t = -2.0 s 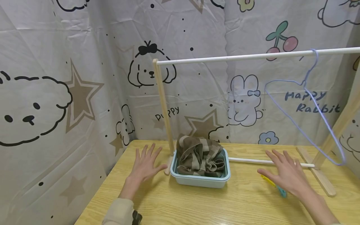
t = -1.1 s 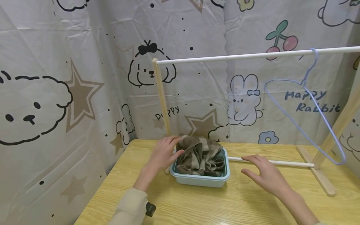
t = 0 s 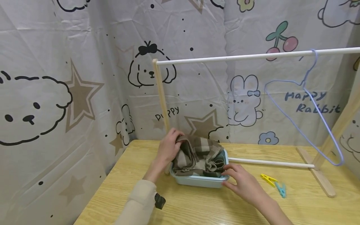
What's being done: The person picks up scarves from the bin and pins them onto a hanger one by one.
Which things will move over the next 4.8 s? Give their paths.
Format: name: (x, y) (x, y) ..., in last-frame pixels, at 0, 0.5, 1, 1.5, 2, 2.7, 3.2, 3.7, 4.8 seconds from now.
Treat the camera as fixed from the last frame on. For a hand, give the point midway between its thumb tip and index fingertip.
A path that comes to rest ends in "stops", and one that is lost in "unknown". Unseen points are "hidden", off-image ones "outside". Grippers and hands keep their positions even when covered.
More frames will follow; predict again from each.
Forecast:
brown plaid scarf: (197, 156) (190, 159) (192, 157) (189, 157) (188, 156) (189, 156) (192, 155) (194, 139) (188, 121)
left hand: (184, 137) (167, 137) (191, 171) (187, 172) (183, 162) (188, 163) (183, 135) (177, 110) (161, 49)

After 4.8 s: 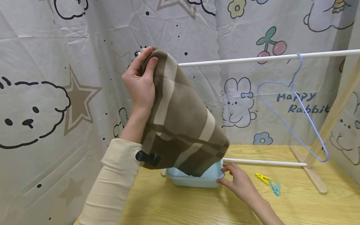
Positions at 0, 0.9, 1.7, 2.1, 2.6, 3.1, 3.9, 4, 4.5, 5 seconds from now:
brown plaid scarf: (181, 122) (178, 143) (176, 154) (175, 159) (172, 162) (172, 169) stops
light blue wire hanger: (292, 106) (292, 106) (292, 106) (292, 106) (292, 106) (292, 106) (290, 105) (290, 105) (286, 105) (277, 100)
left hand: (154, 54) (157, 73) (159, 94) (159, 100) (159, 108) (160, 114) (156, 119) (156, 120) (155, 122) (158, 118)
right hand: (217, 174) (221, 171) (237, 159) (244, 151) (253, 143) (281, 126) (302, 123) (302, 123) (311, 121) (309, 121)

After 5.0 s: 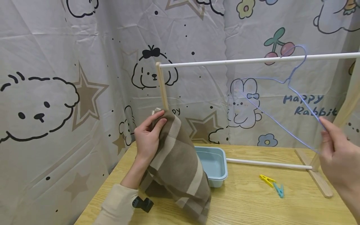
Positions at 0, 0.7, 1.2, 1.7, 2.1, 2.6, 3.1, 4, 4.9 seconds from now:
brown plaid scarf: (177, 169) (189, 152) (195, 159) (196, 172) (194, 181) (195, 188) (194, 187) (199, 184) (211, 191)
light blue wire hanger: (285, 101) (230, 141) (226, 145) (223, 146) (217, 148) (211, 153) (213, 152) (214, 147) (216, 145)
left hand: (165, 116) (171, 89) (176, 94) (184, 115) (194, 131) (194, 143) (202, 169) (204, 165) (197, 159)
right hand: (318, 123) (269, 156) (267, 162) (267, 163) (262, 165) (257, 168) (259, 168) (260, 164) (267, 161)

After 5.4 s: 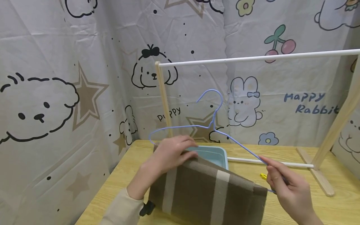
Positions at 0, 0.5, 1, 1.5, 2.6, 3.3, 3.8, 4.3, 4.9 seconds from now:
brown plaid scarf: (206, 189) (209, 184) (213, 193) (214, 193) (216, 184) (218, 189) (217, 190) (215, 176) (207, 170)
light blue wire hanger: (209, 148) (201, 154) (207, 152) (208, 152) (224, 142) (223, 146) (221, 145) (210, 126) (202, 121)
left hand: (199, 153) (201, 152) (207, 167) (210, 171) (188, 149) (184, 142) (170, 136) (157, 135) (151, 133)
right hand: (262, 162) (257, 167) (260, 165) (263, 162) (283, 156) (284, 159) (282, 155) (287, 139) (267, 149)

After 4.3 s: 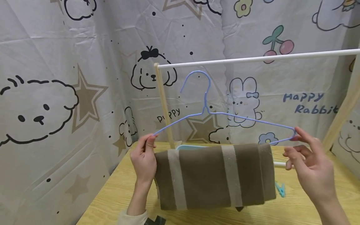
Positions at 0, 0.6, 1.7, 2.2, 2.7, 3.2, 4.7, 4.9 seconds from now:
brown plaid scarf: (214, 177) (206, 171) (206, 173) (206, 173) (206, 173) (206, 173) (210, 174) (210, 175)
light blue wire hanger: (209, 126) (201, 122) (206, 127) (206, 127) (206, 127) (207, 128) (213, 129) (214, 130)
yellow clothespin: (267, 179) (267, 179) (267, 179) (268, 179) (268, 176) (266, 164) (252, 153) (247, 151)
left hand: (156, 136) (150, 134) (158, 136) (157, 136) (158, 136) (158, 136) (164, 137) (165, 137)
right hand: (286, 139) (266, 149) (266, 174) (266, 178) (266, 174) (265, 163) (260, 156) (256, 154)

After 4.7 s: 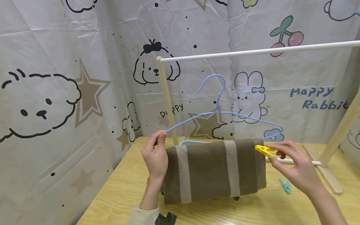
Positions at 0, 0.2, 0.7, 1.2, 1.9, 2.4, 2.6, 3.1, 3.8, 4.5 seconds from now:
brown plaid scarf: (214, 171) (214, 171) (220, 174) (223, 175) stops
light blue wire hanger: (218, 125) (219, 126) (221, 125) (228, 128) (231, 129) (232, 130) (232, 130) (231, 131) (232, 130) (230, 129)
yellow clothespin: (264, 151) (259, 149) (243, 140) (229, 140) (202, 143) (190, 146) (190, 146) (189, 152) (188, 152) (184, 150)
left hand: (167, 132) (169, 133) (172, 134) (176, 135) (179, 136) (180, 136) (180, 136) (181, 137) (181, 137) (178, 136)
right hand: (266, 153) (261, 151) (246, 142) (231, 140) (204, 141) (193, 142) (193, 142) (191, 147) (186, 147) (188, 145)

